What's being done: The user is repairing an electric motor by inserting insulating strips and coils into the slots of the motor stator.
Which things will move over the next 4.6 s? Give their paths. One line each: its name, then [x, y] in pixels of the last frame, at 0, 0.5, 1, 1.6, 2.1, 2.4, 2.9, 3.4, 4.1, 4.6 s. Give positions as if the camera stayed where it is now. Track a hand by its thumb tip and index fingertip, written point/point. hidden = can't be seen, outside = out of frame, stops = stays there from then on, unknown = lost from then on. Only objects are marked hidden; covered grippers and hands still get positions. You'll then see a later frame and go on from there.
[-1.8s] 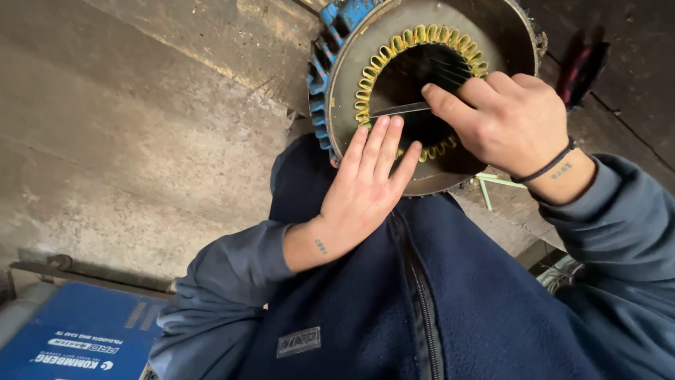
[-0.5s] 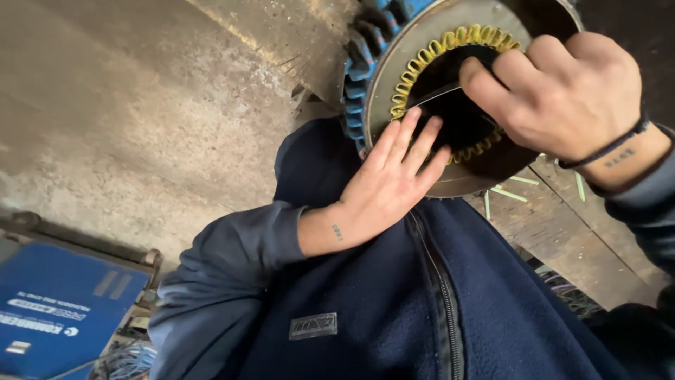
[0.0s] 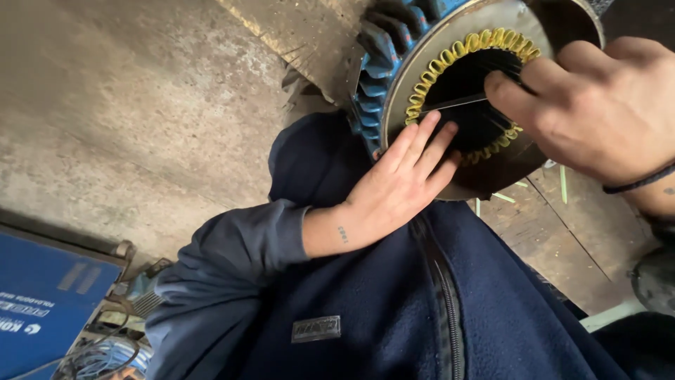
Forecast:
knife with black handle: [483, 98] [486, 91] [469, 96] [453, 100] [465, 112] [472, 120] [484, 133] [463, 134] [466, 122] [446, 106]
left hand: [432, 181]/[450, 148] [431, 183]/[451, 149] [433, 186]/[452, 151] [437, 194]/[452, 174] [443, 194]/[453, 183] [444, 195]/[456, 183] [431, 206]/[456, 164] [430, 215]/[453, 160] [433, 212]/[451, 151] [436, 210]/[456, 164]
right hand: [521, 99]/[498, 71] [512, 87]/[495, 71] [496, 102]/[478, 74] [479, 106]/[483, 83] [456, 82]/[471, 80] [439, 85]/[449, 87] [499, 143]/[501, 128] [479, 141]/[475, 128] [484, 139]/[479, 119] [470, 120]/[475, 109]

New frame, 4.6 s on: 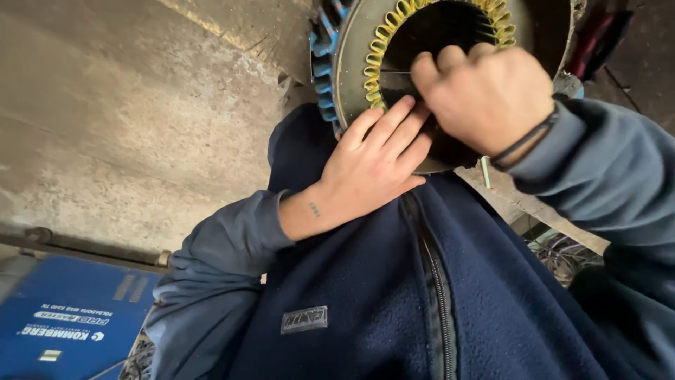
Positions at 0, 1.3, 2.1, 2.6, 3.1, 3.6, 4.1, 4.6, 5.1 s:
knife with black handle: [409, 72] [461, 61] hidden hidden hidden hidden hidden hidden hidden
left hand: [418, 181]/[427, 131] [418, 175]/[426, 144] [427, 181]/[430, 154] [434, 186]/[431, 160] [436, 188]/[435, 162] [435, 196]/[447, 189] [409, 203]/[418, 194] [409, 190]/[415, 177] [513, 176]/[537, 155]
right hand: [436, 82]/[440, 70] [505, 71]/[487, 42] [411, 64]/[421, 63] [402, 61]/[406, 70] [400, 60]/[404, 69] [419, 55]/[422, 61] [450, 68]/[441, 67] [480, 88]/[485, 84] [467, 74]/[473, 69]

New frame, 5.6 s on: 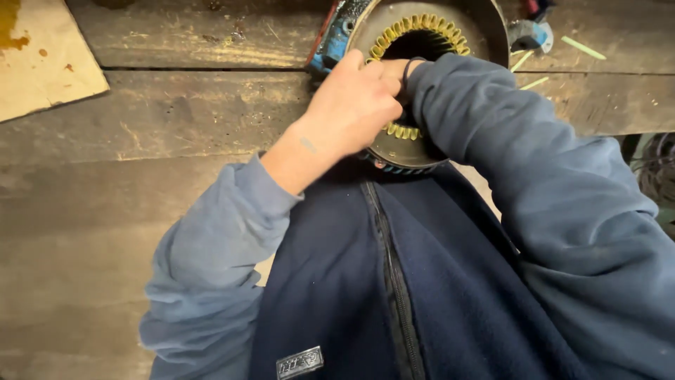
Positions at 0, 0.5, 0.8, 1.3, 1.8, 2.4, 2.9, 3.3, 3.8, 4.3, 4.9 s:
knife with black handle: hidden hidden hidden [616, 153] [613, 134] [412, 125] [421, 129] [420, 118] [418, 118] [418, 123] [415, 119]
pale green insulating strip: hidden [443, 117] [446, 169] [532, 145] [536, 138] hidden hidden hidden hidden hidden hidden
left hand: [381, 112]/[381, 115] [427, 117]/[437, 108] [414, 202]/[419, 199] [520, 166]/[531, 162] [512, 211]/[518, 207] [429, 192]/[425, 149] [439, 194]/[424, 148] [439, 194]/[420, 145] [441, 192]/[420, 142] [441, 193]/[419, 149] [440, 191]/[418, 148]
right hand: [385, 97]/[391, 93] [406, 85]/[414, 83] [583, 95]/[593, 82] [603, 166]/[600, 157] [600, 153]/[596, 144] [431, 133]/[415, 118] [438, 135]/[421, 120] [442, 124]/[424, 112] [451, 123]/[424, 109] [448, 129]/[425, 110] [441, 121]/[427, 111]

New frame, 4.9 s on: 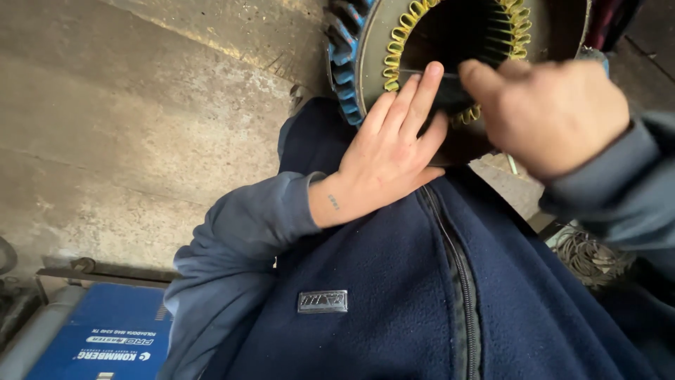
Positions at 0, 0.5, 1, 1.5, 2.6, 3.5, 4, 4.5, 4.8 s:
knife with black handle: [454, 76] [454, 77] [455, 75] [453, 74] [436, 56] [424, 58] [412, 59] [404, 59] [400, 59]
left hand: [436, 172]/[437, 115] [437, 171]/[441, 111] [435, 170]/[441, 108] [434, 169]/[442, 106] [433, 164]/[438, 117] [435, 169]/[436, 129] [435, 173]/[437, 139] [434, 171]/[435, 146] [432, 175]/[434, 144]
right hand: [485, 94]/[475, 71] [492, 94]/[466, 54] [489, 94]/[466, 60] [484, 91]/[464, 59] [474, 62]/[449, 36] [455, 69]/[451, 37] [446, 70]/[437, 41] [419, 73]/[432, 56] [429, 73]/[440, 66]

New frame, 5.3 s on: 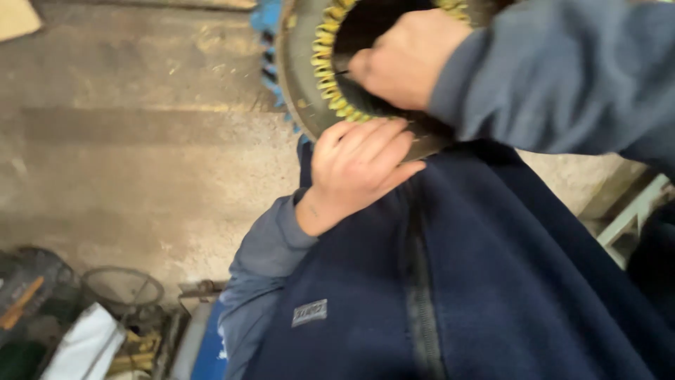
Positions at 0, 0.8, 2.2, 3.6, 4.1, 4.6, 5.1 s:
knife with black handle: [346, 72] [344, 68] [402, 61] [389, 58] [388, 49] [387, 56] [384, 61]
left hand: [423, 163]/[409, 137] [422, 164]/[414, 144] [432, 164]/[419, 111] [437, 157]/[418, 109] [438, 153]/[418, 106] [367, 102]/[346, 77] [361, 99]/[344, 69]
right hand: [374, 74]/[382, 69] [370, 74]/[371, 68] [416, 68]/[408, 40] [407, 65]/[428, 51] [392, 62]/[420, 52] [390, 67]/[409, 55] [406, 48]/[419, 44]

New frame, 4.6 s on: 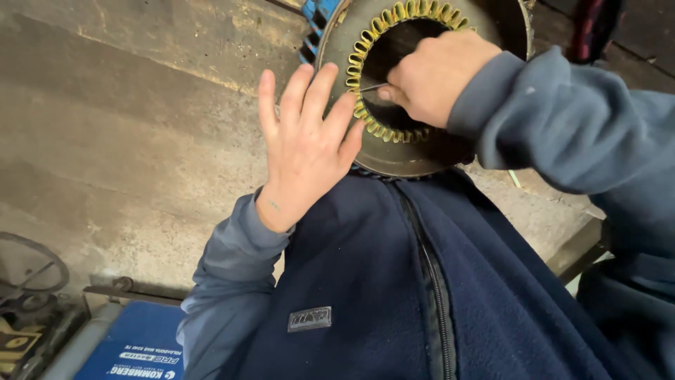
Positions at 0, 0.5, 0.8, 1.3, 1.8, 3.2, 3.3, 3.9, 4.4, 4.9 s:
knife with black handle: [384, 85] [380, 90] [382, 83] [416, 67] [411, 68] [360, 125] [378, 97] [444, 76] [461, 70] [465, 75]
left hand: [359, 120]/[346, 95] [355, 117]/[346, 88] [356, 115]/[348, 86] [355, 117]/[349, 90] [353, 115]/[350, 88] [352, 135]/[344, 102] [352, 141]/[320, 102] [375, 170]/[313, 95] [377, 179]/[323, 95] [382, 177]/[326, 96]
right hand: [385, 96]/[403, 89] [402, 83]/[413, 82] [393, 89]/[410, 83] [400, 75]/[409, 73] [403, 86]/[430, 69] [385, 107]/[403, 103] [412, 100]/[421, 94] [424, 86]/[433, 77] [427, 86]/[430, 81] [408, 101]/[422, 101]

